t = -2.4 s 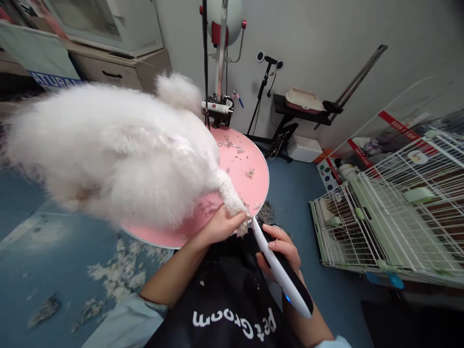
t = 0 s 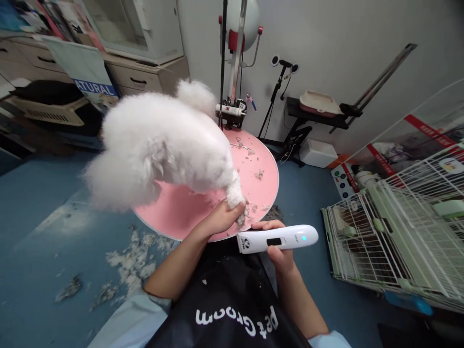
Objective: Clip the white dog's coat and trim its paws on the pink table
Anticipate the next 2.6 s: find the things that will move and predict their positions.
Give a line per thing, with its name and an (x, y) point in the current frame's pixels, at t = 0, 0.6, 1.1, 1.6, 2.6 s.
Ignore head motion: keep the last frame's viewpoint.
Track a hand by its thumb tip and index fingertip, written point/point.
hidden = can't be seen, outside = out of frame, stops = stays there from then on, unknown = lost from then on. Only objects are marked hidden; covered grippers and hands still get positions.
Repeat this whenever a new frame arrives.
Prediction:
white and black electric clipper: (278, 239) (282, 249) (285, 259) (282, 229) (270, 251)
left hand: (246, 203)/(245, 211) (252, 209)/(251, 210) (252, 211)/(249, 212) (250, 206)/(251, 210) (255, 201)/(255, 206)

